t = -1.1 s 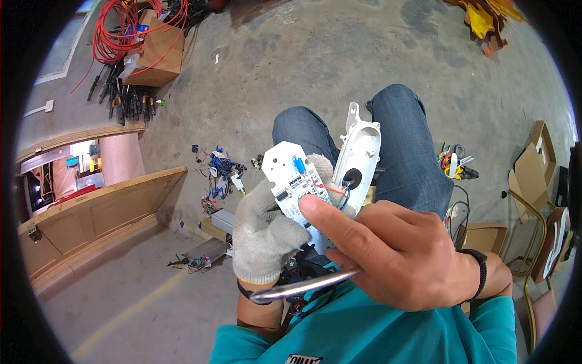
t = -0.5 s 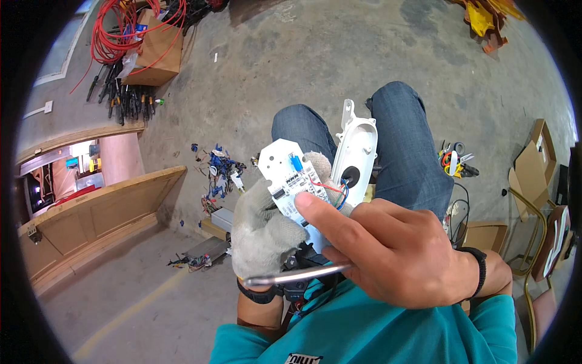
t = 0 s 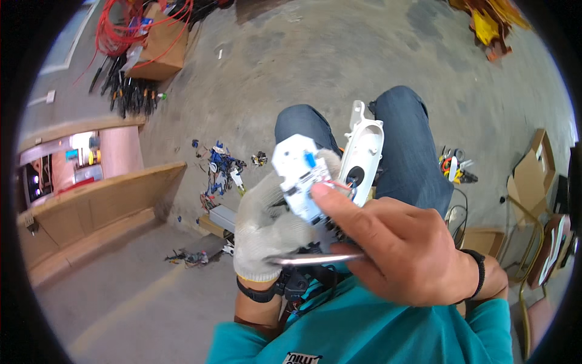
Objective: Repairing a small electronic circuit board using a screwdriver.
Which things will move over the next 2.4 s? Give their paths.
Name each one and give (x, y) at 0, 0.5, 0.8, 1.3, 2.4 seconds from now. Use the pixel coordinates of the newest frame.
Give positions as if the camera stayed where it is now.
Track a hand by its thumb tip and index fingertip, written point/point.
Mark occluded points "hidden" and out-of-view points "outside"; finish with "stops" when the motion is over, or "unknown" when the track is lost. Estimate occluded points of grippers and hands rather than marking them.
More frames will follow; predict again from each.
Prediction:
white circuit board: (307, 184) (348, 180) (368, 183) (364, 186) (364, 192)
white plastic housing: (362, 160) (301, 133) (330, 137) (325, 152) (331, 153)
black-handled screwdriver: (346, 258) (430, 189) (428, 180) (435, 173) (448, 171)
left hand: (315, 218)/(318, 159) (339, 206)/(331, 139) (353, 211)/(349, 139) (346, 227)/(327, 161) (343, 232)/(334, 172)
right hand: (356, 244)/(325, 191) (397, 206)/(383, 160) (393, 178)/(388, 178) (407, 175)/(396, 172) (406, 172)/(399, 150)

